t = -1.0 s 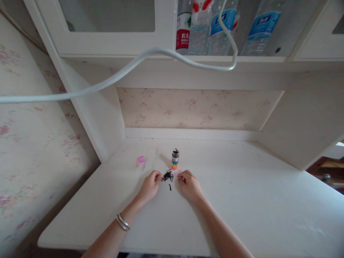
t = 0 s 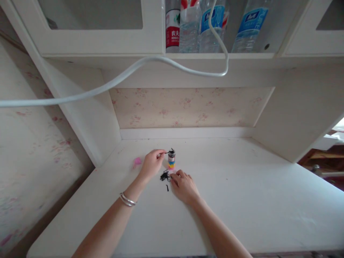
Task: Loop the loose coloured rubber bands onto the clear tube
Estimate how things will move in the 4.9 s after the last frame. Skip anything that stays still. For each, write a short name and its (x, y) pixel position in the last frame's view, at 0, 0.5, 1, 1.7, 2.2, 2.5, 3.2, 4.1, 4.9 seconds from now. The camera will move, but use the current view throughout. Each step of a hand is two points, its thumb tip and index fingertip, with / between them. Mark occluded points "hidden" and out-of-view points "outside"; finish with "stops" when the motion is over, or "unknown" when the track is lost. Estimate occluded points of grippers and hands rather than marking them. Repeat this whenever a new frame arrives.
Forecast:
black rubber band: (166, 153) (172, 150) (173, 150) (172, 151) (173, 152) (173, 152) hidden hidden hidden
left hand: (164, 154)/(166, 153) (170, 150)/(172, 149) (170, 151)/(173, 149) (163, 152)/(172, 147) (162, 152)/(172, 149) (162, 153)/(172, 152) (162, 153)/(172, 155) (161, 154)/(168, 153) (159, 176)/(162, 177)
right hand: (173, 180)/(171, 177) (173, 180)/(171, 178) (174, 180)/(172, 179) (174, 180)/(172, 180) (174, 180)/(172, 179) (174, 180)/(172, 180) (174, 180)/(173, 181) (176, 176)/(175, 178) (179, 172)/(177, 178)

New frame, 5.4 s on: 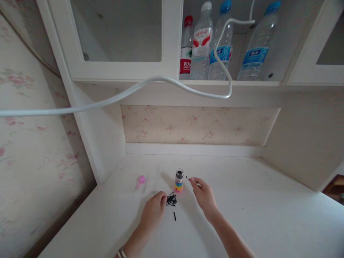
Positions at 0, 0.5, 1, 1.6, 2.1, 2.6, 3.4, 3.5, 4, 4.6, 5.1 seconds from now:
black rubber band: (187, 178) (180, 169) (181, 171) (181, 171) (181, 171) (181, 171) (181, 171) (181, 171) hidden hidden hidden
black rubber band: hidden hidden hidden hidden hidden hidden (170, 193) (168, 189) (182, 165) (182, 170) hidden
left hand: (164, 197)/(167, 199) (163, 199)/(166, 196) (165, 196)/(167, 198) (173, 200)/(175, 201) (174, 202)/(175, 201) (173, 202)/(174, 202) (168, 193)/(168, 200) (167, 188)/(168, 193) (179, 165)/(180, 166) (175, 169)/(182, 167) (174, 173)/(183, 172)
right hand: (191, 178)/(188, 180) (184, 167)/(181, 169) (188, 171)/(184, 172) (179, 206)/(175, 200) (181, 208)/(176, 208) (179, 210)/(176, 212) (175, 217)/(173, 213) (176, 216)/(173, 213) (178, 214)/(176, 216) stops

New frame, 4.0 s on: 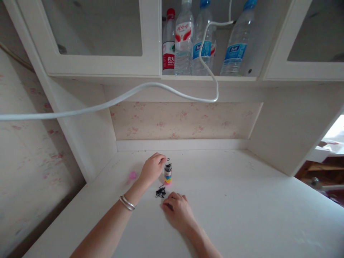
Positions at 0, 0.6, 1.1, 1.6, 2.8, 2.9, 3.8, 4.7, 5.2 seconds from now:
black rubber band: (163, 206) (163, 206) (163, 206) (163, 206) (163, 206) (163, 206) (163, 206) (164, 201) (162, 198)
left hand: (165, 159)/(167, 161) (162, 163)/(169, 161) (161, 168)/(170, 166) (162, 169)/(170, 169) (161, 169)/(168, 169) (161, 169)/(168, 168) (157, 171)/(162, 167) (161, 202)/(162, 205) (158, 198)/(160, 199)
right hand: (164, 205)/(162, 207) (165, 205)/(163, 207) (165, 205)/(163, 207) (165, 205)/(163, 208) (168, 198)/(164, 202) (168, 198)/(165, 202) (170, 195)/(166, 198) (172, 192)/(169, 193) (173, 191)/(170, 193)

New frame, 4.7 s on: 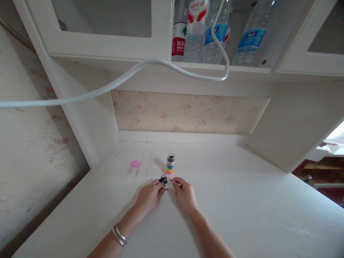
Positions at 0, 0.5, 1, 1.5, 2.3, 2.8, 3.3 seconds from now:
black rubber band: (171, 181) (173, 180) (173, 179) (173, 179) (173, 179) (176, 159) (172, 154)
right hand: (175, 181)/(171, 181) (175, 179)/(172, 181) (176, 180)/(173, 182) (175, 179)/(172, 181) (176, 180)/(172, 181) (179, 161)/(176, 161) (173, 154)/(172, 155)

